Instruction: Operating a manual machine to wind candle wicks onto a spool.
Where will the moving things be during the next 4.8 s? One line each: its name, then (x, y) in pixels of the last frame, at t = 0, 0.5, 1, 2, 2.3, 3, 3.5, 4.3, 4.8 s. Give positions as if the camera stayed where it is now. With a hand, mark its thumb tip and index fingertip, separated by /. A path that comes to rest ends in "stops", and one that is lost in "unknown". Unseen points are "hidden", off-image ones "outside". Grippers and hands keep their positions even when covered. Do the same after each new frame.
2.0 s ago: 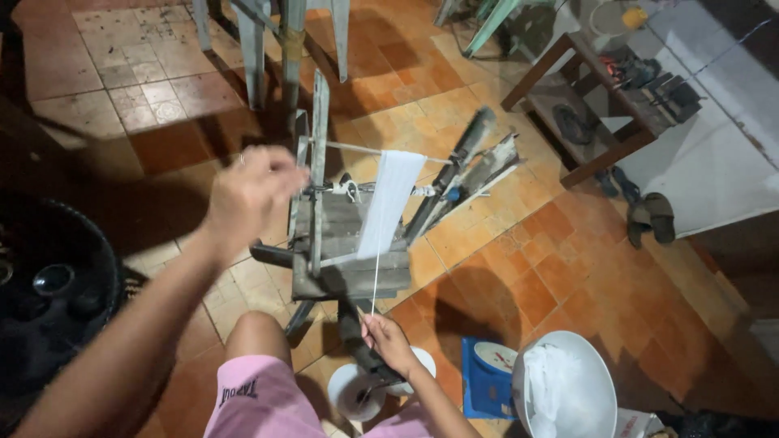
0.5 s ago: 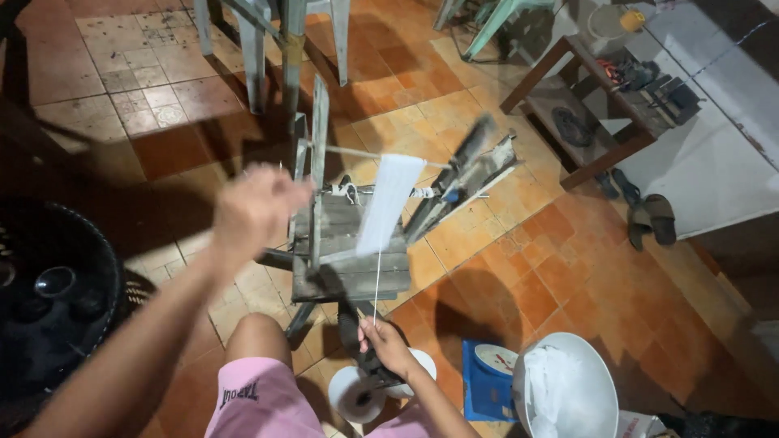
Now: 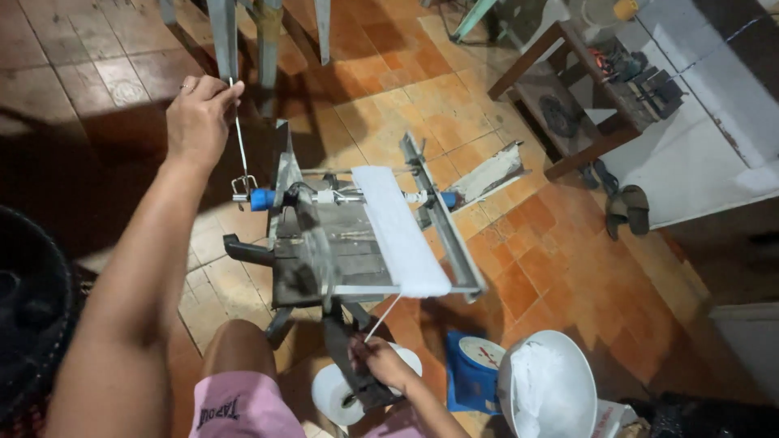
hand-cranked metal winding reel: (382, 227) (369, 205) (382, 227) (370, 189) (381, 220) (381, 225) (370, 199) (398, 233) (389, 219)
white candle wick string: (382, 319) (375, 287) (373, 300) (377, 295) (379, 291) (393, 317) (378, 291) (370, 315) (392, 302)
left hand: (239, 96)/(241, 89) (255, 263)/(250, 251) (296, 266)/(294, 262) (256, 263)/(257, 260) (307, 325)/(310, 294) (203, 110)/(214, 91) (254, 263)/(249, 266) (273, 159)/(270, 152) (220, 118)/(228, 118)
right hand: (352, 338)/(352, 362) (362, 342)/(361, 359) (366, 343)/(364, 361) (365, 344)/(369, 363) (365, 350)/(367, 368) (360, 342)/(363, 359) (361, 348)/(363, 362) (362, 344)/(365, 360) (364, 334)/(365, 351)

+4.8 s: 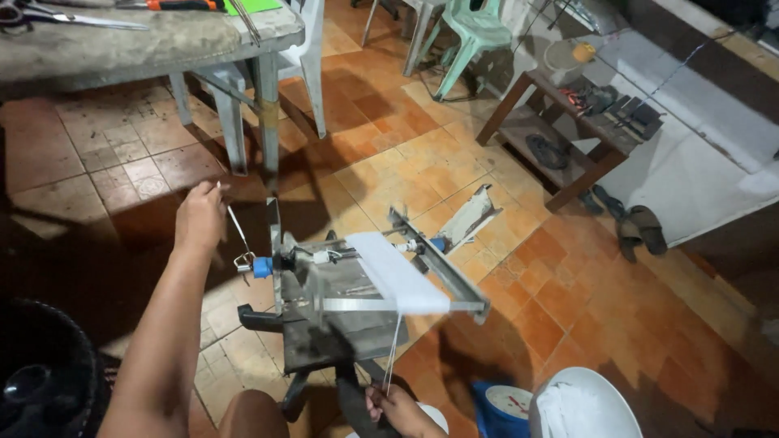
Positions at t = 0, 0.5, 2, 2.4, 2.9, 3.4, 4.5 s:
hand-cranked metal winding reel: (380, 270) (373, 255) (386, 238) (369, 255) (371, 285) (371, 278) (363, 277)
white candle wick string: (393, 352) (371, 325) (385, 324) (369, 331) (375, 352) (395, 369) (377, 353)
left hand: (219, 201)/(226, 200) (274, 350)/(269, 335) (229, 224)/(226, 215) (240, 361)/(218, 333) (262, 293)/(262, 290) (232, 183)/(231, 162) (233, 287)/(228, 292)

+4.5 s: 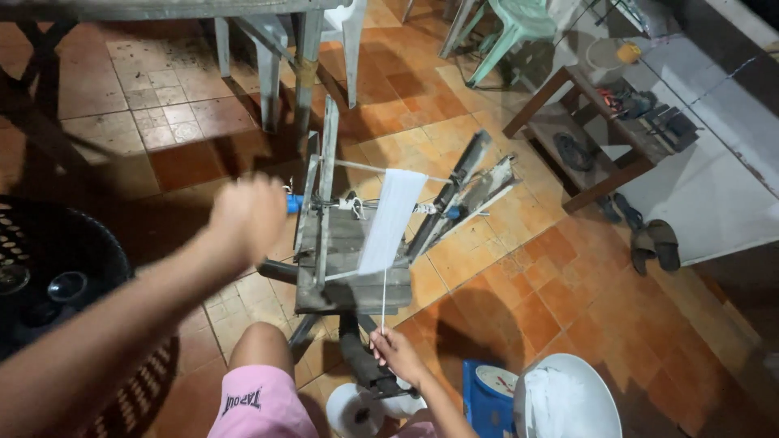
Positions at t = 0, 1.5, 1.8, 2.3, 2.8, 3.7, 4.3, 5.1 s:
hand-cranked metal winding reel: (386, 218) (386, 219) (391, 233) (385, 206) (385, 217) (391, 213) (387, 218) (393, 215)
white candle wick string: (385, 299) (392, 310) (405, 319) (391, 288) (389, 299) (393, 275) (388, 314) (387, 273)
left hand: (272, 206)/(266, 211) (221, 163)/(250, 187) (208, 139)/(213, 152) (258, 284)/(245, 282) (261, 202)/(247, 224) (290, 282)/(291, 297) (244, 165)/(245, 185) (279, 296)/(281, 297)

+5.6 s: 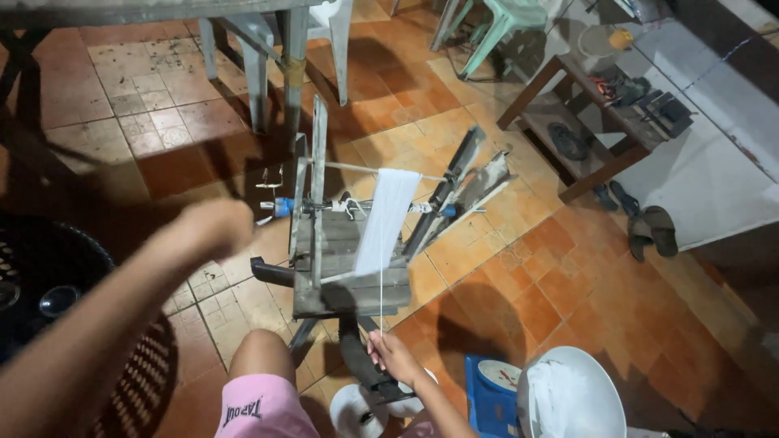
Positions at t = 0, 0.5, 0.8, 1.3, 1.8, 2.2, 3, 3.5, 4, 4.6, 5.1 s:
hand-cranked metal winding reel: (381, 219) (391, 229) (386, 186) (383, 231) (382, 226) (380, 212) (383, 241) (390, 236) (384, 212) (380, 219) (381, 238)
white candle wick string: (381, 302) (399, 313) (388, 290) (398, 323) (387, 317) (372, 281) (386, 331) (403, 317) (373, 284) (364, 305) (386, 331)
left hand: (248, 231)/(234, 255) (251, 119)/(253, 121) (218, 195)/(226, 193) (264, 272)/(269, 270) (249, 223)/(273, 186) (276, 253)/(271, 234) (281, 273)/(296, 264) (309, 268)/(315, 261) (272, 238)/(260, 202) (286, 233)/(275, 218) (308, 310)/(319, 282)
right hand: (372, 332)/(370, 353) (370, 330)/(372, 349) (376, 330)/(375, 349) (386, 335)/(383, 353) (385, 339)/(385, 360) (384, 340)/(383, 361) (383, 350)/(383, 369) stops

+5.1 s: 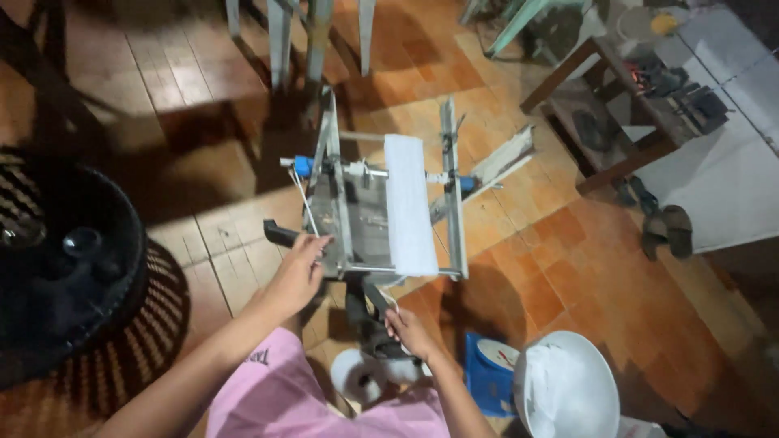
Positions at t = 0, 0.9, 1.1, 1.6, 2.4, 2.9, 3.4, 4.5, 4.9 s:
hand-cranked metal winding reel: (397, 200) (409, 181) (402, 143) (393, 191) (393, 184) (403, 177) (398, 193) (403, 181) (398, 201)
white candle wick string: (392, 294) (417, 271) (399, 256) (394, 283) (395, 274) (405, 254) (411, 291) (424, 246) (437, 281)
left hand: (320, 263)/(332, 238) (265, 185)/(287, 183) (235, 90)/(236, 88) (307, 236)/(316, 248) (305, 228)/(305, 245) (253, 223)/(250, 231) (255, 65)/(252, 50) (289, 132)/(284, 149) (209, 106)/(213, 88)
right hand: (389, 310)/(387, 326) (383, 304)/(383, 317) (380, 299)/(380, 314) (384, 299)/(383, 316) (391, 303)/(389, 320) (386, 301)/(385, 318) (391, 300)/(390, 317) (418, 290)/(411, 306) (419, 286)/(410, 302)

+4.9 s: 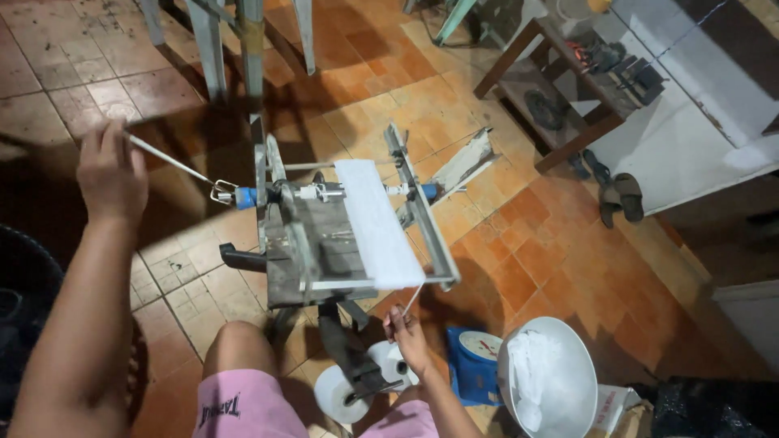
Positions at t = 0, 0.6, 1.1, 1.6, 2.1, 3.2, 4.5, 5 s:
hand-cranked metal winding reel: (362, 220) (365, 158) (367, 160) (356, 195) (355, 222) (356, 206) (356, 204) (361, 209)
white candle wick string: (413, 301) (404, 240) (407, 229) (398, 265) (389, 257) (390, 263) stops
left hand: (125, 144)/(125, 124) (149, 205)/(152, 206) (155, 173)/(154, 175) (260, 280)/(259, 293) (170, 221)/(188, 201) (278, 289)/(264, 264) (274, 289)/(254, 259) (194, 114)/(196, 99)
right hand: (394, 309)/(388, 326) (381, 317)/(375, 336) stops

